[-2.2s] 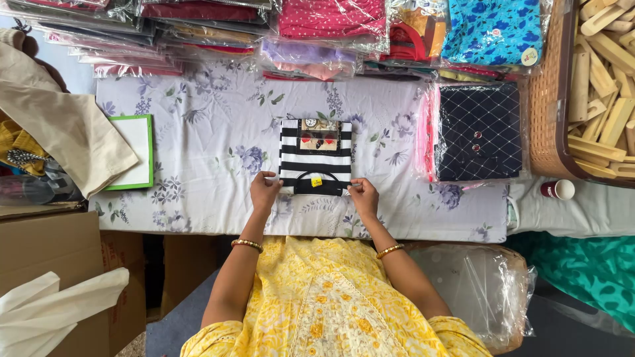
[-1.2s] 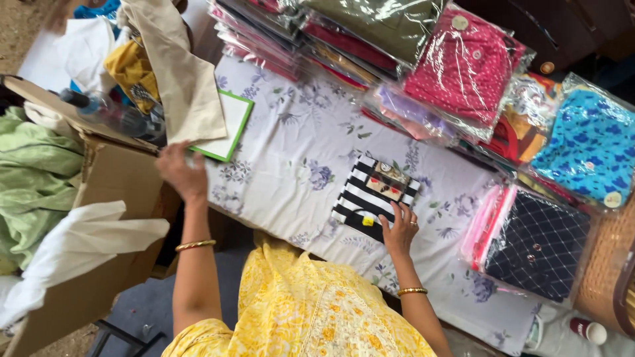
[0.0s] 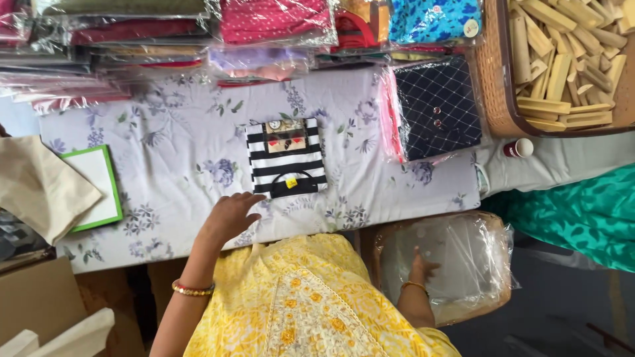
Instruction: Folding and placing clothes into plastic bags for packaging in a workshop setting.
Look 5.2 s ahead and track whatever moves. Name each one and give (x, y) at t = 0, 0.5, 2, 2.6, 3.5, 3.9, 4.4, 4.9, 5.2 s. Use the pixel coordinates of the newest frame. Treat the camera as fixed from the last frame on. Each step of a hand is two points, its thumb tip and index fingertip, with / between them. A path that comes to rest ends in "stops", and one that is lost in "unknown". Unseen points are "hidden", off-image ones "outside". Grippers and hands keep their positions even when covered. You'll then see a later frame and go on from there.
black and white striped shirt: (287, 158) (287, 158) (287, 158) (287, 158) (287, 165) (294, 167) (310, 162) (319, 164) (309, 145)
clear plastic bag: (444, 262) (445, 260) (219, 169) (201, 169) (201, 169) (201, 169) (201, 169) (201, 169) (207, 161)
left hand: (260, 215)/(262, 196) (256, 218)/(257, 197) (225, 178)/(212, 170) (183, 177)/(192, 158) (270, 195)/(252, 182) (279, 192)/(266, 186) (286, 172)/(286, 162) (258, 195)/(250, 168) (249, 189)/(246, 174)
right hand: (413, 245)/(444, 265) (389, 245)/(400, 239) (327, 169)/(330, 153) (317, 176)/(329, 151) (312, 171)/(321, 164) (315, 179)/(316, 168) (316, 175)/(321, 155) (327, 174)/(327, 152) (321, 158)/(318, 133)

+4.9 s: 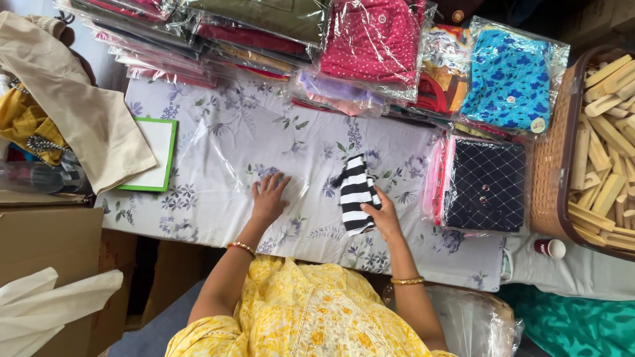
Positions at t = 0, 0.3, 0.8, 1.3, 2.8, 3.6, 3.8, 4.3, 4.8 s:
black and white striped shirt: (357, 194) (359, 174) (310, 193) (310, 182) (297, 169) (277, 146) (278, 142) (277, 146) (272, 145)
clear plastic bag: (256, 161) (260, 159) (261, 147) (271, 145) (290, 158) (275, 151) stops
left hand: (287, 205)/(289, 178) (282, 196)/(285, 182) (273, 179)/(283, 171) (287, 185)/(302, 163) (303, 224)/(308, 209) (307, 223)/(302, 196) (308, 226)/(303, 198) stops
right hand: (360, 205)/(365, 186) (362, 189)/(367, 166) (332, 207)/(321, 192) (320, 194)/(313, 175) (292, 205)/(285, 182) (266, 174)/(259, 150) (277, 169)/(264, 146) (261, 165)/(257, 139) (267, 158)/(258, 138)

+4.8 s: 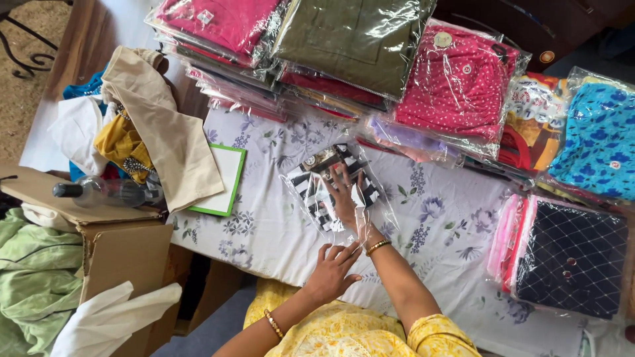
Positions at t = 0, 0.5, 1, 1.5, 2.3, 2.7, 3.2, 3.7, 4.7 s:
black and white striped shirt: (332, 184) (332, 187) (328, 188) (350, 210) (354, 211) (355, 220) (352, 226) (539, 253) (571, 256)
clear plastic bag: (337, 191) (339, 202) (334, 206) (351, 222) (356, 217) (355, 224) (352, 230) (539, 257) (571, 259)
left hand: (360, 279)/(360, 248) (350, 277)/(351, 257) (314, 234)/(302, 225) (321, 245)/(314, 237) (310, 230)/(315, 226) (310, 249)/(308, 235) (317, 238)/(315, 239) (481, 260)/(478, 246) (433, 264)/(444, 240)
right hand: (326, 196)/(321, 176) (378, 243)/(381, 225) (385, 201)/(393, 189) (399, 247)/(400, 235) (402, 231)/(403, 232) (401, 252)/(408, 246) (386, 252)/(388, 247) (601, 313)/(622, 308) (548, 299)/(578, 302)

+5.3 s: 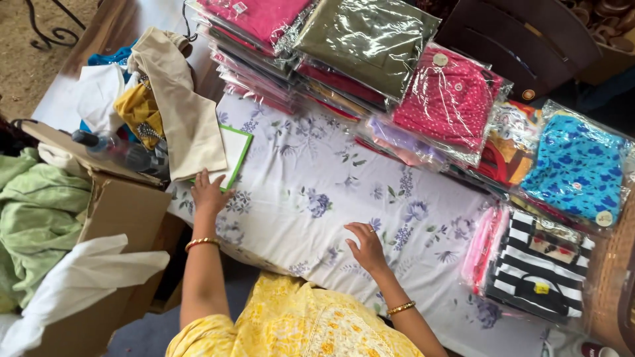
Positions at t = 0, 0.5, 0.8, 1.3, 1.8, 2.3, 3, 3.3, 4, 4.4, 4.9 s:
beige drawstring pants: (181, 107) (211, 114) (332, 173) (344, 179) (343, 180) (343, 204) (340, 204) (343, 202) (359, 194) (352, 201) (359, 199)
left hand: (233, 191)/(222, 175) (275, 147)/(280, 141) (420, 296)/(448, 269) (303, 188)/(300, 172) (309, 168)/(312, 155) (252, 130)/(252, 124) (250, 181)/(233, 172) (250, 184)/(236, 168) (246, 165)/(238, 150) (308, 185)/(311, 177) (319, 191)/(322, 173)
right hand: (346, 241)/(345, 227) (359, 230)/(361, 216) (406, 236)/(419, 225) (399, 249)/(410, 231) (427, 230)/(430, 223) (490, 239)/(494, 237) (441, 243)/(458, 244) (442, 243)/(457, 241) (481, 254)/(494, 248) (447, 240)/(456, 230) (470, 246)/(481, 235)

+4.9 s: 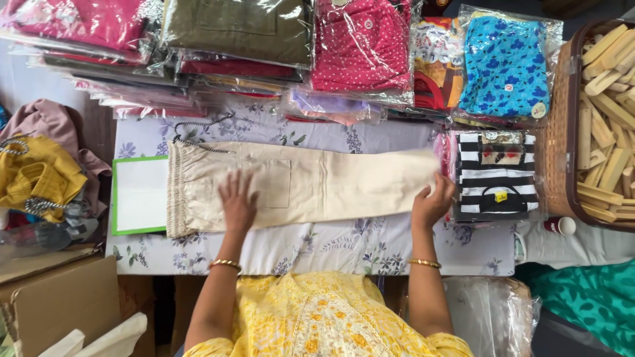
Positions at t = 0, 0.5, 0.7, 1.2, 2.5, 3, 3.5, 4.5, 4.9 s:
beige drawstring pants: (303, 184) (298, 194) (298, 194) (298, 194) (265, 189) (254, 196) (308, 193) (326, 193) (327, 192)
left hand: (261, 193)/(255, 174) (248, 189)/(240, 167) (222, 191)/(209, 172) (245, 176)/(233, 153) (284, 197)/(276, 168) (226, 202)/(223, 185) (272, 209)/(273, 190) (279, 163)/(278, 153) (281, 210)/(293, 190)
right hand: (422, 188)/(428, 174) (350, 194)/(359, 172) (391, 187)/(409, 170) (405, 189)/(420, 173) (353, 201)/(363, 180) (327, 199)/(338, 182) (370, 194)/(377, 185) (359, 209)/(368, 191) (365, 207)/(373, 189)

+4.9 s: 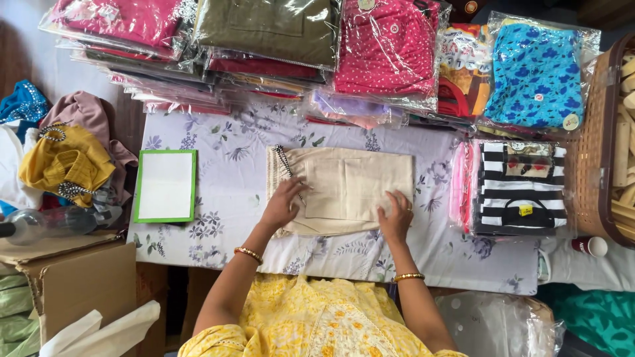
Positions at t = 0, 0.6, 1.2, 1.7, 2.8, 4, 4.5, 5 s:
beige drawstring pants: (340, 190) (339, 193) (308, 194) (305, 189) stops
left hand: (294, 206)/(307, 186) (294, 188)/(295, 177) (286, 189)/(274, 174) (272, 184)/(265, 164) (297, 221)/(291, 196) (334, 254)/(333, 230) (337, 254)/(338, 230) (332, 246)/(332, 225)
right hand: (378, 208)/(387, 191) (390, 200)/(401, 186) (321, 214)/(328, 189) (312, 208)/(318, 182) (322, 228)/(324, 202) (417, 311)/(450, 305) (429, 310)/(433, 313) (476, 302)/(475, 317)

